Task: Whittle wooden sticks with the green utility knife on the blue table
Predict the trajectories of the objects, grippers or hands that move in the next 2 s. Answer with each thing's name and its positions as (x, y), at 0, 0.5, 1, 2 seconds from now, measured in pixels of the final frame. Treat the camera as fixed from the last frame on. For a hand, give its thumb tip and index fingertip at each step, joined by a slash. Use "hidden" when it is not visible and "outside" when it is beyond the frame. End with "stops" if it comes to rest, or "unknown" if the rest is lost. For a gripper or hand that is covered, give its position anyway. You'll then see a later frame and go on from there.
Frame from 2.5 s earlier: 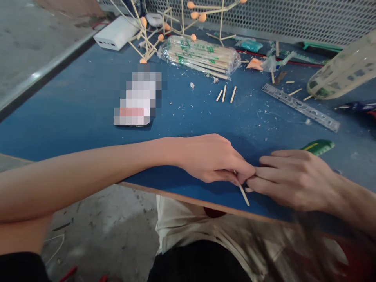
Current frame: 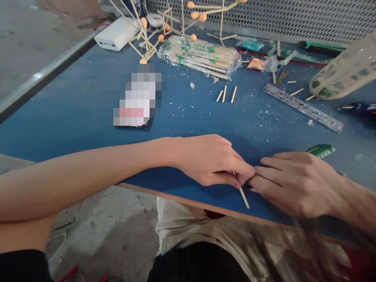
green utility knife: (293, 164) (296, 166) (360, 132) outside
left hand: (241, 186)/(236, 192) (240, 186)/(234, 189) (240, 184)/(235, 186) (239, 182)/(236, 183)
right hand: (257, 187)/(257, 189) (257, 187)/(247, 187) unknown

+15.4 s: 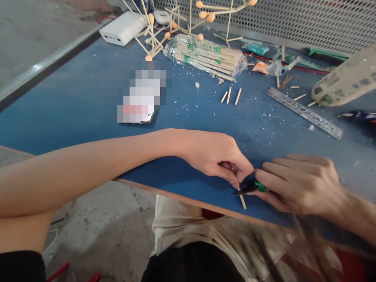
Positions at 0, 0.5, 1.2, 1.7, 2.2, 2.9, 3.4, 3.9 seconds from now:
green utility knife: (267, 185) (271, 182) (267, 183) (272, 183) (271, 182) (270, 182) (270, 178) (272, 175)
right hand: (252, 188)/(269, 185) (257, 185)/(267, 177) (252, 187)/(267, 184) (259, 188)/(260, 175) unknown

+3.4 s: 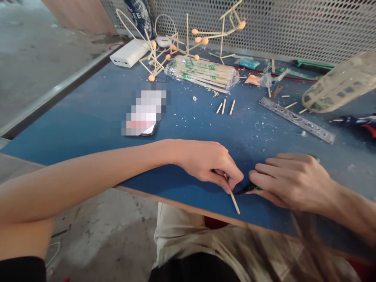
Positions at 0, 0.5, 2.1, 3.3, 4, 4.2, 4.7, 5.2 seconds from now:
left hand: (232, 195)/(223, 197) (230, 195)/(225, 199) (232, 195)/(228, 199) (231, 195)/(228, 200) (234, 192)/(230, 197) stops

